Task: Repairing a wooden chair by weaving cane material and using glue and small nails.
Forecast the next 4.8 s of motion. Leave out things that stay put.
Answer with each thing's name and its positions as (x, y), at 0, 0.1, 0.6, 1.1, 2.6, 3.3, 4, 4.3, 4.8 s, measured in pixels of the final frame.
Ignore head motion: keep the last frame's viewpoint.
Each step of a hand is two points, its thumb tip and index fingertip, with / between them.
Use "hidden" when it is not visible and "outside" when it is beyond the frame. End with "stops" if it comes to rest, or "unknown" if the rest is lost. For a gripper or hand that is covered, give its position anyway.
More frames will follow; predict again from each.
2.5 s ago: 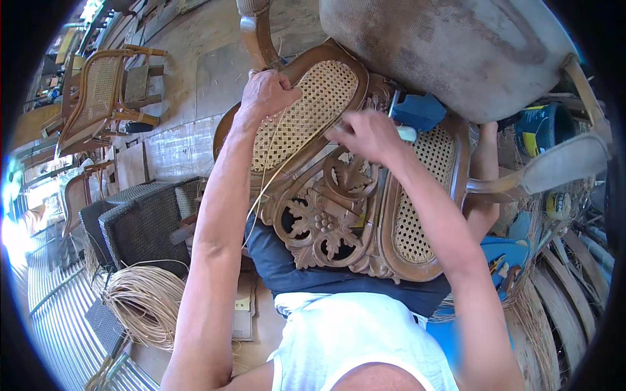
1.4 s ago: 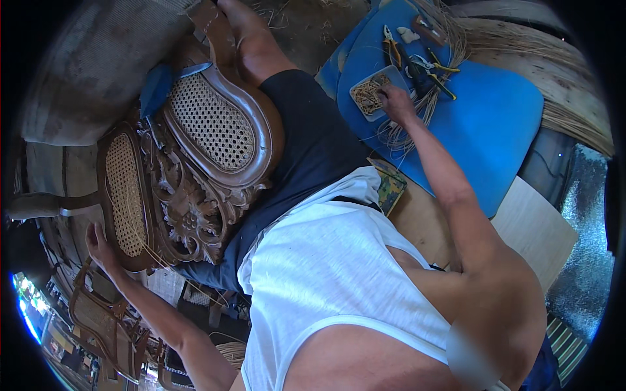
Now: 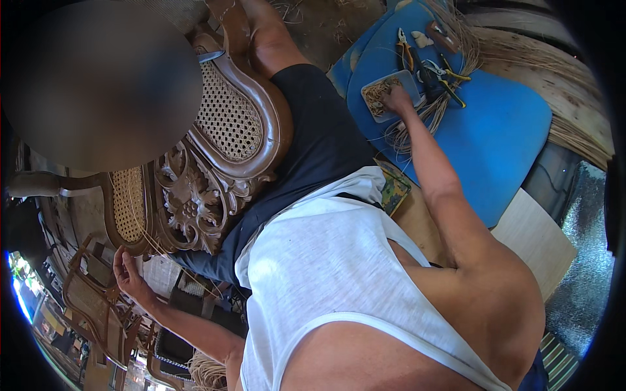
small wooden peg: hidden hidden (392, 101) (393, 100) (256, 145) (211, 192) (209, 195) (148, 200) (111, 184)
left hand: (123, 256)/(121, 249) (121, 257)/(120, 249) (116, 248)/(115, 238) (118, 254)/(116, 244) (250, 188)/(217, 149) (224, 205)/(206, 183) (210, 206)/(208, 200) (153, 207)/(152, 204) (114, 186)/(113, 186)
right hand: (383, 97)/(387, 94) (383, 97)/(387, 92) (405, 86)/(393, 88) (396, 97)/(394, 88) (262, 144)/(247, 124) (206, 194)/(200, 174) (208, 197)/(203, 185) (149, 200)/(147, 197) (112, 181)/(112, 181)

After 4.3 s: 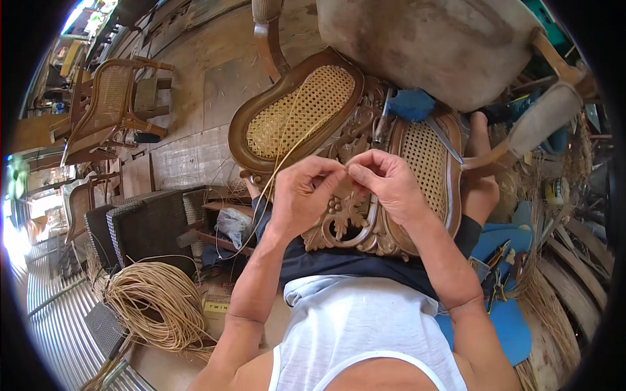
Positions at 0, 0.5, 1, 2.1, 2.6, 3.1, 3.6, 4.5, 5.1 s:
flat steel knife blade: (443, 139) (443, 139) (443, 139) hidden hidden hidden hidden (432, 125) (440, 162)
small wooden peg: (346, 169) (316, 100) (320, 74) (305, 73) (307, 74) (305, 78) (306, 80) hidden hidden
thin cane strand: (288, 127) (288, 127) hidden (265, 171) (257, 167) (283, 138) (286, 136) (277, 141) (284, 147)
left hand: (342, 179)/(342, 174) (315, 105)/(312, 103) (306, 89)/(299, 69) (299, 69)/(296, 67) (296, 78)/(289, 78) (289, 77)/(280, 85) (305, 81)/(291, 87) (307, 93)/(290, 90) (306, 95)/(294, 90)
right hand: (350, 173)/(346, 165) (322, 102)/(318, 100) (324, 74)/(324, 72) (315, 75)/(308, 72) (315, 76)/(312, 71) (315, 78)/(309, 74) (314, 79)/(308, 74) (424, 122)/(434, 113) (434, 150)/(425, 140)

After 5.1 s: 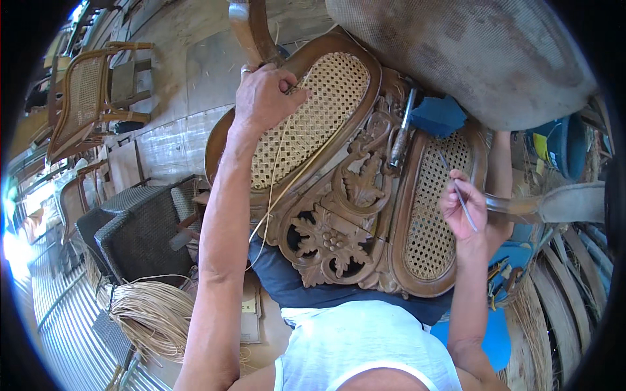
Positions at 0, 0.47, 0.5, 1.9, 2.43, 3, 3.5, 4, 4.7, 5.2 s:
flat steel knife blade: (460, 194) (358, 140) (362, 130) (343, 77) (346, 77) (345, 76) (346, 77) (394, 114) (425, 154) (425, 154)
thin cane strand: (278, 154) (255, 163) (256, 162) (265, 156) (269, 157) (274, 155) (269, 165) (264, 163) (224, 147) (202, 138)
left hand: (305, 93)/(289, 85) (293, 92)/(287, 89) (293, 91)/(288, 89) (293, 98)/(282, 99) (292, 99)/(281, 100) (292, 96)/(280, 100) (295, 96)/(283, 99) (296, 96)/(283, 92) (199, 147)/(192, 149) (200, 177)/(203, 182)
right hand: (457, 182)/(449, 167) (351, 139)/(348, 137) (352, 129)/(347, 126) (315, 67)/(330, 83) (317, 68)/(333, 83) (316, 67)/(331, 82) (317, 69)/(331, 77) (322, 108)/(349, 108) (451, 223)/(455, 219) (480, 158)/(481, 146)

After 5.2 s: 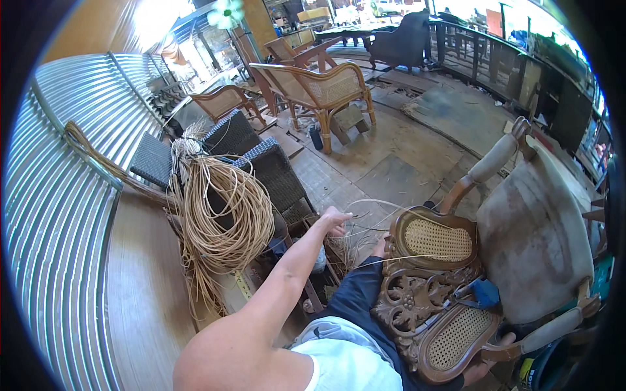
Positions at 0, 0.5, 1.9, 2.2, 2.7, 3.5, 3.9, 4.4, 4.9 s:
small wooden peg: hidden hidden hidden hidden outside (455, 351) (443, 324) (443, 330) (444, 337)
left hand: (352, 214)/(344, 218) (369, 170)/(372, 162) (399, 188)/(401, 177) (409, 198)/(408, 186) (445, 249)/(449, 240) (467, 343)/(469, 339) (444, 290)/(444, 294) (435, 310)/(432, 311) (397, 288)/(412, 252)
right hand: (484, 346)/(488, 341) outside outside outside outside (455, 358)/(456, 352) (445, 328)/(445, 324) (449, 333)/(450, 329) (446, 340)/(449, 335)

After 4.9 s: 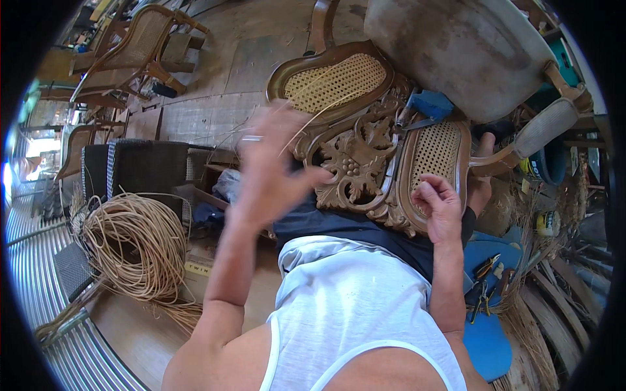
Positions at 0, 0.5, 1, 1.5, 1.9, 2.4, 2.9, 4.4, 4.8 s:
small wooden peg: (421, 183) (399, 194) (396, 204) (384, 186) (365, 125) (345, 82) (350, 77) (341, 58) (341, 61)
thin cane strand: (293, 95) (293, 95) (293, 95) (293, 95) (293, 95) (293, 95) (293, 95) (272, 94) (268, 99)
left hand: (318, 174)/(299, 122) (386, 209)/(392, 190) (383, 214)/(400, 199) (374, 190)/(381, 184) (360, 131)/(360, 124) (342, 89)/(340, 83) (345, 77)/(343, 72) (341, 51)/(339, 50) (338, 56)/(335, 53)
right hand: (425, 185)/(424, 178) (395, 196)/(399, 182) (397, 203)/(394, 182) (385, 189)/(385, 180) (370, 128)/(368, 123) (351, 85)/(351, 81) (357, 78)/(356, 77) (350, 62)/(346, 57) (350, 65)/(346, 58)

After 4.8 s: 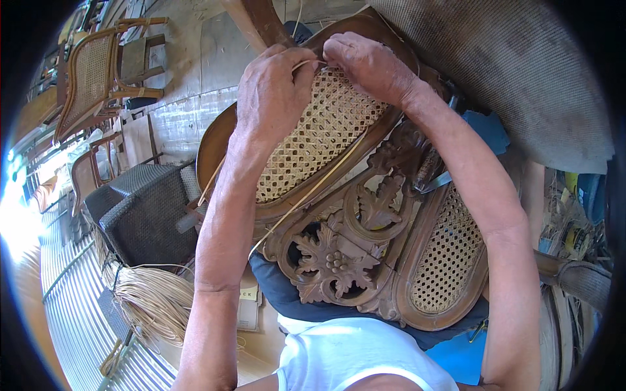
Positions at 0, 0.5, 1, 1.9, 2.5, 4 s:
flat steel knife blade: (443, 179) (443, 179) (443, 179) (449, 184) (414, 117) (372, 77)
thin cane strand: (221, 163) (308, 90) (302, 78) (308, 82) (315, 81) (328, 72)
left hand: (312, 64)/(308, 55) (318, 95)/(306, 90) (308, 87)/(296, 83) (310, 84)/(298, 83) (313, 81)/(293, 90) (311, 80)/(300, 79)
right hand: (342, 64)/(332, 55) (336, 75)/(330, 65) (342, 81)/(328, 60) (448, 188)/(448, 182) (392, 83)/(389, 100) (342, 64)/(358, 75)

